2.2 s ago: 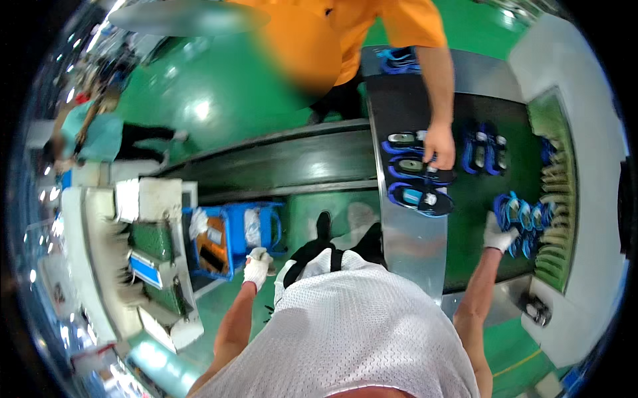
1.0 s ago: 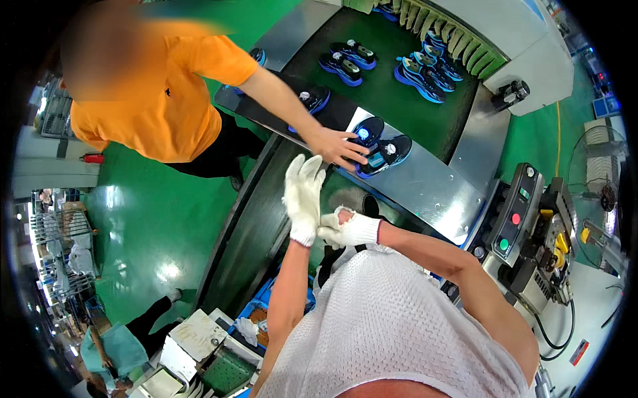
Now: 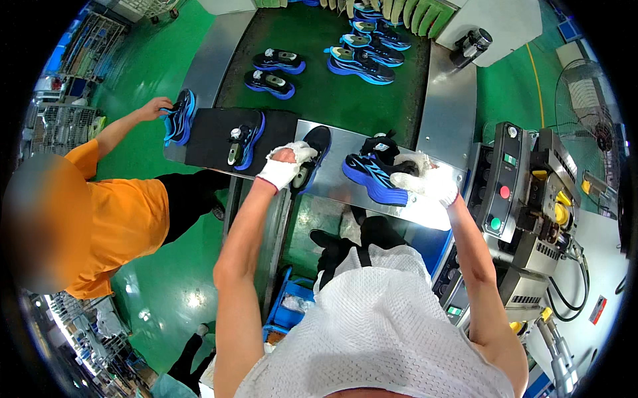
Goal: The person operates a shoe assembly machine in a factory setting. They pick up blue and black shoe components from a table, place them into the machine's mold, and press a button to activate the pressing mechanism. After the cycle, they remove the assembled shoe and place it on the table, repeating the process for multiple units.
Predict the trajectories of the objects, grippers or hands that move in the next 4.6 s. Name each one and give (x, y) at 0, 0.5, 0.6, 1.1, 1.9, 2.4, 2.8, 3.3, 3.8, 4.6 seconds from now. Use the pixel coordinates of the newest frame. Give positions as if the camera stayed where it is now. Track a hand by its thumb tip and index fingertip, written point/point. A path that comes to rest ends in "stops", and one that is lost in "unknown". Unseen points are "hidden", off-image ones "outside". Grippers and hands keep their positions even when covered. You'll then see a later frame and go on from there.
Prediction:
black shoe with blue sole: (377, 174) (384, 190) (385, 191) (376, 191) (372, 189) (308, 258) outside outside outside outside
black shoe with blue sole: (311, 156) (315, 159) (318, 160) (318, 155) (308, 139) (278, 311) outside outside outside hidden
left hand: (303, 159)/(314, 153) (313, 164)/(315, 163) (323, 158)/(322, 157) (323, 154)/(322, 150) (315, 167)/(302, 152) (293, 334)/(272, 340) outside outside outside (268, 312)/(258, 305)
right hand: (390, 180)/(394, 164) (402, 196)/(407, 182) (400, 196)/(404, 184) (390, 198)/(395, 186) (397, 200)/(402, 178) (332, 241)/(324, 224) (276, 390)/(261, 384) outside outside (322, 208)/(325, 200)

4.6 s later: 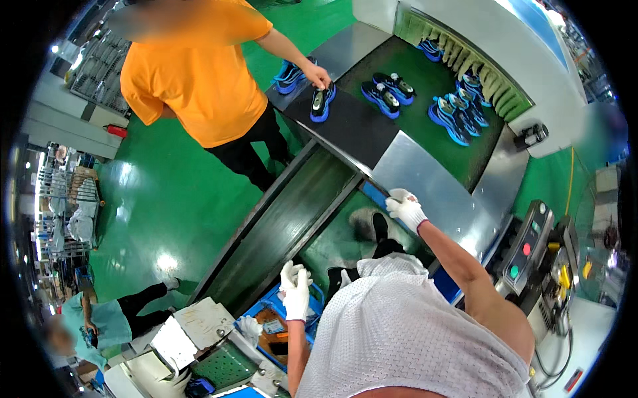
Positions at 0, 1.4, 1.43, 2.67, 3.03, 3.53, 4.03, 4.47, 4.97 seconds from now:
black shoe with blue sole: (380, 99) (419, 88) (422, 90) (461, 204) (504, 316) (485, 377) hidden hidden hidden
black shoe with cyan trim: (449, 121) (449, 121) (449, 121) (449, 121) (449, 121) (449, 121) (449, 121) (460, 122) (457, 133)
left hand: (300, 271)/(290, 262) (335, 262)/(318, 265) (338, 266)/(320, 270) (448, 197)/(436, 196) (493, 291)/(498, 287) (472, 252)/(474, 239) (418, 206)/(410, 199) (454, 124)/(457, 117) (452, 132)/(457, 124)
right hand: (388, 203)/(389, 201) (416, 90)/(420, 81) (415, 90)/(419, 82) (444, 213)/(433, 234) (480, 316)/(470, 317) (487, 372)/(479, 379) (499, 364)/(495, 377) (466, 310)/(489, 320) (455, 261)/(464, 272)

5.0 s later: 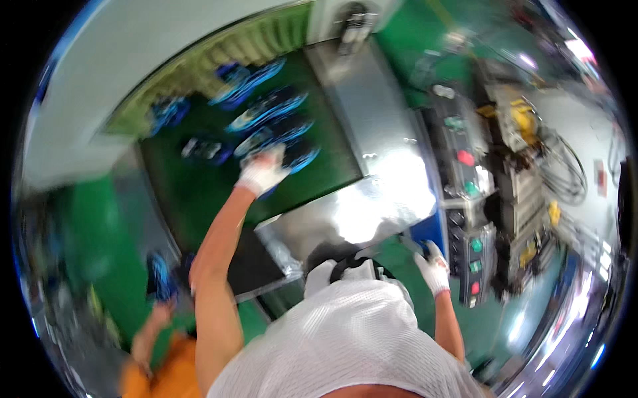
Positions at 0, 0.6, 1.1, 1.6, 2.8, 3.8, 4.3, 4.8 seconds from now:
black shoe with cyan trim: (286, 159) (398, 228) (532, 153) (502, 118) (531, 118) stops
left hand: (284, 172)/(275, 152) (371, 176)/(387, 160) (489, 170)/(486, 141) (398, 173)/(382, 157) (309, 238)/(291, 231) (203, 163)/(187, 157) (266, 177)/(244, 164) (296, 200)/(279, 185)
right hand: (416, 256)/(430, 242) (426, 258)/(399, 230) (535, 166)/(532, 162) (509, 110)/(510, 110) (459, 170)/(482, 157) (508, 207)/(526, 195) unknown

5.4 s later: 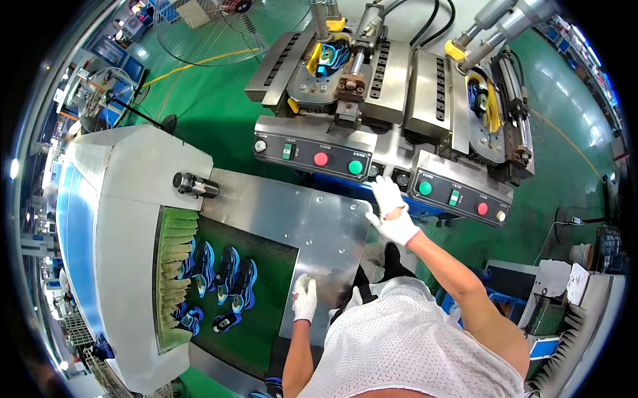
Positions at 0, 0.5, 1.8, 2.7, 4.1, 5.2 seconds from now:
black shoe with blue sole: (227, 321) (227, 321) (227, 321) (239, 320) (370, 238) (336, 228)
left hand: (313, 282)/(307, 277) (338, 284)/(331, 279) (334, 298)/(328, 294) (226, 324)/(226, 324) (360, 207)/(360, 203) (317, 213)/(330, 206)
right hand: (369, 216)/(375, 184) (407, 217)/(416, 191) (389, 250)/(386, 243) (394, 260)/(395, 249) (359, 234)/(360, 225) (350, 248)/(362, 226)

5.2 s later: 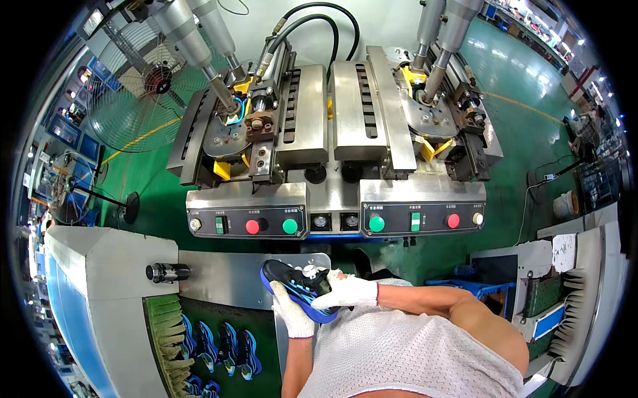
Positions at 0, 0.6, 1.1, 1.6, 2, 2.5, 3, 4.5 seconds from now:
black shoe with blue sole: (297, 289) (301, 287) (304, 304) (284, 297) (350, 271) (408, 242) (399, 254) (503, 157)
left hand: (272, 281)/(285, 269) (285, 277)/(295, 270) (302, 273)/(299, 268) (285, 286)/(281, 278) (288, 274)/(288, 256) (354, 248)/(356, 235) (367, 260)/(357, 239) (402, 105)/(382, 93)
right hand: (312, 308)/(323, 280) (321, 302)/(324, 281) (333, 292)/(332, 276) (318, 299)/(325, 282) (359, 283)/(358, 270) (395, 264)/(386, 249) (400, 267)/(392, 252) (463, 214)/(458, 208)

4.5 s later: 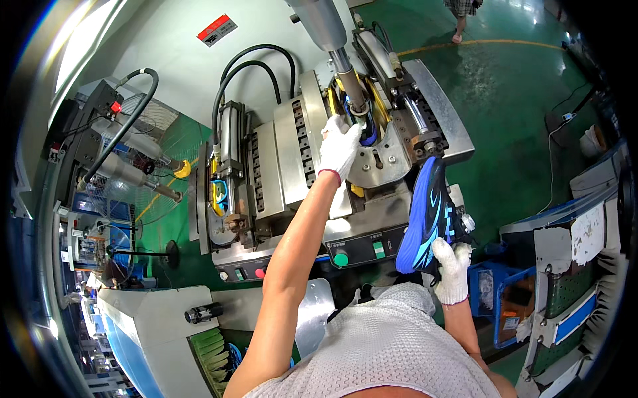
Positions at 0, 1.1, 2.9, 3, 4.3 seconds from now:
black shoe with blue sole: (365, 121) (320, 262) (308, 342) stops
black shoe with cyan trim: (220, 194) (220, 194) (220, 194) (220, 194) (256, 352)
black shoe with blue sole: (431, 217) (351, 121) (310, 166) (310, 166) hidden
black shoe with cyan trim: (291, 369) (291, 369) (275, 325) (273, 319) (238, 189)
left hand: (356, 128)/(337, 119) (310, 283)/(294, 263) (269, 336)/(257, 322) (265, 327)/(254, 311) (267, 358)/(256, 358)
right hand: (435, 243)/(435, 232) (360, 113)/(372, 112) (266, 314)/(261, 323) (268, 312)/(262, 317) (236, 166)/(240, 161)

